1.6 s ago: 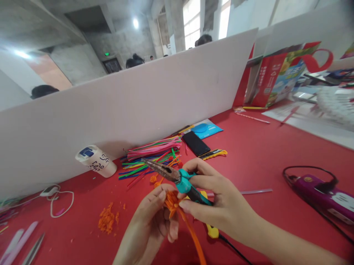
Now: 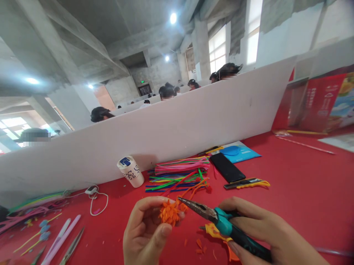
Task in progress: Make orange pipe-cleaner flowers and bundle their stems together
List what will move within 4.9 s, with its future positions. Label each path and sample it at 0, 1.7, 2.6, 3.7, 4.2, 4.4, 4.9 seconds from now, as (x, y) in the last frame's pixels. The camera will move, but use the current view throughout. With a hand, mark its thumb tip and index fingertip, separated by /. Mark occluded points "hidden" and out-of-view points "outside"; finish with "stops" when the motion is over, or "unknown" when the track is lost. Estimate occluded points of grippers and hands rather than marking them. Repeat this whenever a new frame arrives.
left hand: (172, 220)/(161, 203) (173, 216)/(163, 204) (171, 217)/(168, 198) (166, 215)/(165, 201) (168, 213)/(166, 197) (169, 213)/(166, 198) (171, 212)/(166, 198)
right hand: (231, 237)/(229, 252) (233, 229)/(222, 231) (232, 224)/(236, 248) (234, 227)/(226, 231) (232, 230)/(225, 235) (233, 230)/(225, 237) (232, 229)/(222, 234)

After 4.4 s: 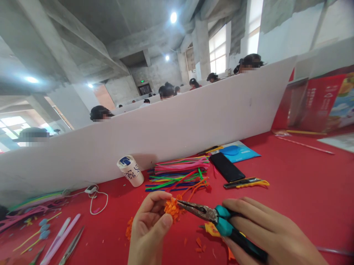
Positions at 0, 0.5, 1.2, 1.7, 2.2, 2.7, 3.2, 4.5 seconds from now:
teal-handled needle-nose pliers: (222, 219) (223, 221) (223, 221) (223, 221) (223, 222) (221, 218) (222, 219) (227, 214)

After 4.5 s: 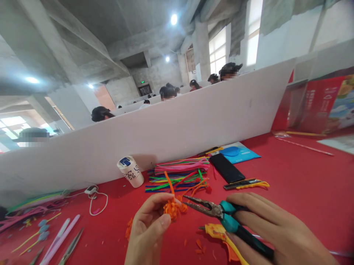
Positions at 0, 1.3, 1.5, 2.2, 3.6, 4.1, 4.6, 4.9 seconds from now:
teal-handled needle-nose pliers: (227, 215) (223, 222) (227, 221) (226, 225) (224, 228) (227, 223) (231, 218) (227, 222)
left hand: (169, 211)/(168, 197) (174, 214)/(171, 203) (171, 214)/(169, 201) (177, 216)/(173, 204) (174, 211)/(171, 204) (172, 206)/(168, 202) (173, 207)/(166, 195) (177, 216)/(171, 199)
right hand: (235, 227)/(229, 229) (237, 227)/(225, 231) (240, 225)/(231, 234) (241, 229)/(231, 241) (239, 230)/(224, 236) unknown

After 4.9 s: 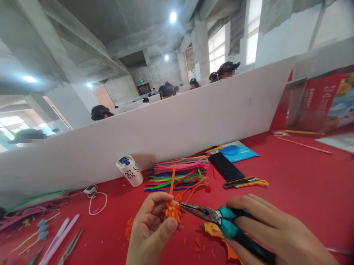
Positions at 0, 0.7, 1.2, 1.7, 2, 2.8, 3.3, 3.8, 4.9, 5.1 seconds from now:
left hand: (176, 215)/(170, 198) (174, 214)/(172, 198) (176, 213)/(171, 198) (171, 213)/(166, 194) (172, 214)/(165, 197) (172, 216)/(165, 198) (166, 209)/(166, 198) (172, 220)/(171, 206) (179, 210)/(177, 204) (172, 210)/(172, 198)
right hand: (231, 231)/(231, 238) (229, 234)/(231, 242) (233, 228)/(222, 233) unknown

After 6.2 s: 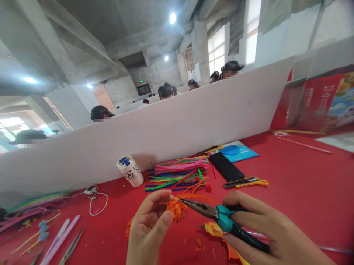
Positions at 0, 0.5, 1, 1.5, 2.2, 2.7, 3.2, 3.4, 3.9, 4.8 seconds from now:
orange pipe-cleaner flower: (176, 209) (174, 209) (173, 207) (174, 208) (174, 207) (177, 216) (177, 220) (177, 220) (175, 218) (206, 229)
teal-handled needle-nose pliers: (223, 217) (221, 220) (222, 220) (222, 220) (223, 220) (224, 219) (224, 225) (224, 225) (221, 223) (217, 203)
left hand: (171, 206)/(167, 194) (175, 208)/(169, 196) (172, 204)/(167, 196) (174, 208)/(165, 194) (173, 207)/(166, 196) (176, 213)/(166, 194) (178, 214)/(169, 195) (179, 214)/(170, 197) (175, 213)/(168, 198) (203, 227)/(196, 210)

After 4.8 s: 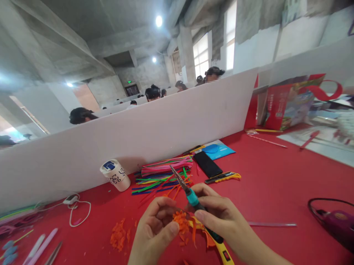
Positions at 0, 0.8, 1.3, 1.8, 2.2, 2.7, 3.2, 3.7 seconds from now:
orange pipe-cleaner flower: (181, 222) (171, 236) (134, 242) (139, 261) (160, 255) (169, 260) (171, 259) (167, 251)
teal-handled needle-nose pliers: (191, 197) (194, 191) (202, 230) outside outside stops
left hand: (177, 220)/(174, 206) (171, 239)/(169, 216) (129, 253)/(132, 224) (133, 250)/(145, 241) (153, 251)/(165, 236) (166, 256)/(175, 245) (169, 256)/(178, 243) (168, 264)/(168, 235)
right hand: (194, 210)/(190, 222) (197, 213)/(193, 208) (212, 248)/(212, 257) outside (182, 242)/(180, 252) (181, 253)/(173, 254) (184, 255)/(179, 261) (205, 224)/(205, 231)

